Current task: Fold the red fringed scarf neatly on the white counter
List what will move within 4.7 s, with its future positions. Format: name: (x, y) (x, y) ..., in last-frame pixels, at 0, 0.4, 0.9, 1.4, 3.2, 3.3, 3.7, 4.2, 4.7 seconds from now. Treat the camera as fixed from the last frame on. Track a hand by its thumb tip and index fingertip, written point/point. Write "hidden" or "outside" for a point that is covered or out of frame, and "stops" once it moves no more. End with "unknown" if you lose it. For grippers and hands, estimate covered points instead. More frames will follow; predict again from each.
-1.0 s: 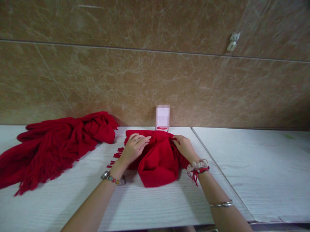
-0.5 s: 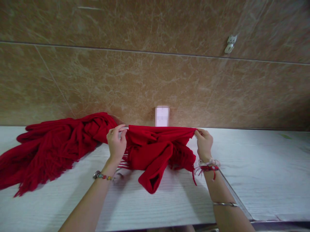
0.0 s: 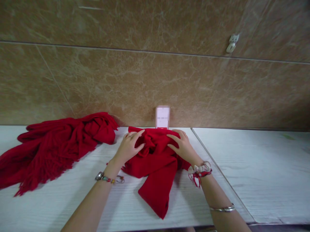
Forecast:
red fringed scarf: (156, 161) (156, 160) (155, 149) (155, 153) (156, 152) (156, 153) (154, 156) (153, 156) (155, 154)
left hand: (142, 142)/(144, 131) (146, 144)/(148, 131) (125, 131)/(122, 120) (146, 143)/(148, 131) (125, 131)/(122, 122) (127, 133)/(125, 123) (148, 146)/(149, 133) (144, 141)/(149, 132) (130, 133)/(128, 121)
right hand: (170, 143)/(167, 137) (174, 138)/(171, 138) (186, 131)/(184, 133) (167, 144)/(163, 134) (189, 130)/(186, 133) (186, 132)/(184, 134) (178, 138)/(170, 133) (160, 152)/(161, 141) (186, 132)/(183, 133)

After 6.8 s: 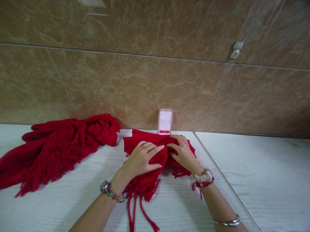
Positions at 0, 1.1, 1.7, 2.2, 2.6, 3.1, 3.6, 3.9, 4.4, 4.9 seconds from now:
red fringed scarf: (156, 159) (158, 163) (162, 152) (161, 157) (162, 154) (161, 160) (162, 160) (161, 156) (165, 156) (161, 161)
left hand: (161, 166)/(164, 146) (153, 155)/(160, 142) (136, 136)/(136, 128) (156, 156)/(160, 142) (139, 138)/(139, 128) (155, 154)/(160, 140) (157, 159)/(163, 145) (148, 145)/(150, 136) (140, 138)/(137, 129) (147, 153)/(144, 149)
right hand: (170, 150)/(166, 146) (173, 148)/(168, 143) (189, 135)/(187, 137) (169, 152)/(167, 144) (181, 141)/(179, 142) (178, 145)/(172, 142) (172, 153)/(167, 150) (181, 141)/(180, 142) (199, 136)/(194, 132) (172, 160)/(172, 140)

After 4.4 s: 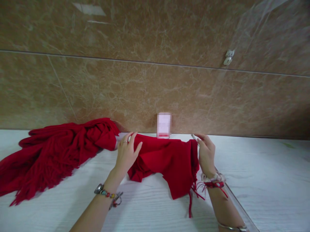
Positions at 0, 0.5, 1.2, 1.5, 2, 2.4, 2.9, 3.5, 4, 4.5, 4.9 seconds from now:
red fringed scarf: (164, 160) (160, 165) (157, 177) (143, 183) (131, 179) (133, 177) (139, 176) (141, 180) (140, 177) (142, 178) (150, 176)
left hand: (140, 142)/(136, 133) (146, 156)/(144, 152) (159, 169)/(159, 154) (138, 173)/(138, 162) (131, 151)/(128, 144) (128, 153)/(128, 145) (130, 158)/(145, 151) (135, 167)/(143, 154) (131, 161)/(135, 150) (136, 148)/(139, 141) (140, 146)/(141, 146)
right hand: (197, 139)/(192, 135) (171, 163)/(171, 143) (175, 154)/(172, 140) (170, 154)/(168, 140) (159, 160)/(157, 148) (188, 150)/(181, 145) (185, 154)/(179, 150) (179, 161)/(171, 153) (183, 152)/(179, 152) (189, 138)/(191, 139) (199, 129)/(202, 130)

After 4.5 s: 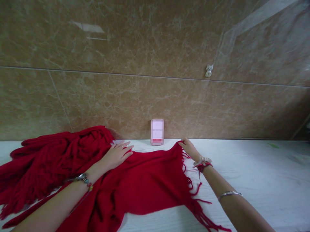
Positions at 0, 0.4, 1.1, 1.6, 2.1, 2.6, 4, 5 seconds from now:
red fringed scarf: (136, 184) (143, 180) (143, 179) (147, 174) (146, 177) (146, 176) (139, 187) (140, 196)
left hand: (130, 153)/(133, 147) (134, 152)/(135, 151) (144, 160)/(147, 161) (144, 152)/(144, 150) (148, 149)/(148, 146) (142, 139)/(145, 136) (120, 188)/(127, 170) (109, 163)/(115, 156)
right hand: (180, 142)/(182, 143) (187, 133)/(190, 134) (191, 138)/(191, 138) (200, 133)/(201, 133) (191, 132)/(193, 133) (186, 140)/(184, 137) (197, 187)/(193, 170) (176, 173)/(176, 158)

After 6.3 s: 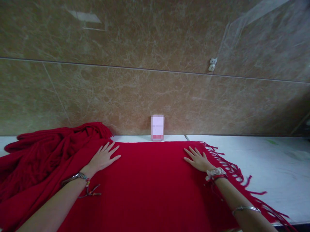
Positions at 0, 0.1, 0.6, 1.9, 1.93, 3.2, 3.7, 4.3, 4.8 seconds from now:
red fringed scarf: (143, 187) (144, 186) (148, 183) (166, 174) (166, 174) (166, 174) (165, 175) (163, 177) (164, 174)
left hand: (118, 156)/(118, 146) (122, 153)/(122, 145) (142, 154)/(140, 146) (177, 155)/(177, 148) stops
right hand: (183, 158)/(184, 149) (181, 156)/(182, 147) (179, 152)/(179, 145) (211, 146)/(206, 143) (209, 147)/(204, 143) (208, 147)/(203, 143) (218, 144)/(214, 141) (214, 143)/(212, 140) (205, 154)/(201, 149)

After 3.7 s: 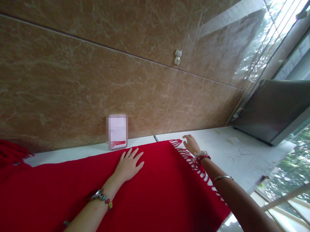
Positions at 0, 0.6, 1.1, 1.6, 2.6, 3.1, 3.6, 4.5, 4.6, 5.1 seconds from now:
red fringed scarf: (128, 193) (129, 193) (127, 194) (129, 194) (127, 196) (127, 195) (126, 196) (124, 197) (124, 198) (120, 200)
right hand: (184, 142)/(180, 138) (180, 140)/(179, 137) (173, 154)/(169, 148) (179, 161)/(174, 153) (182, 158)/(180, 150) (201, 157)/(196, 153) (207, 159)/(200, 155) (213, 174)/(204, 172) (216, 172)/(207, 168) (223, 177)/(214, 174)

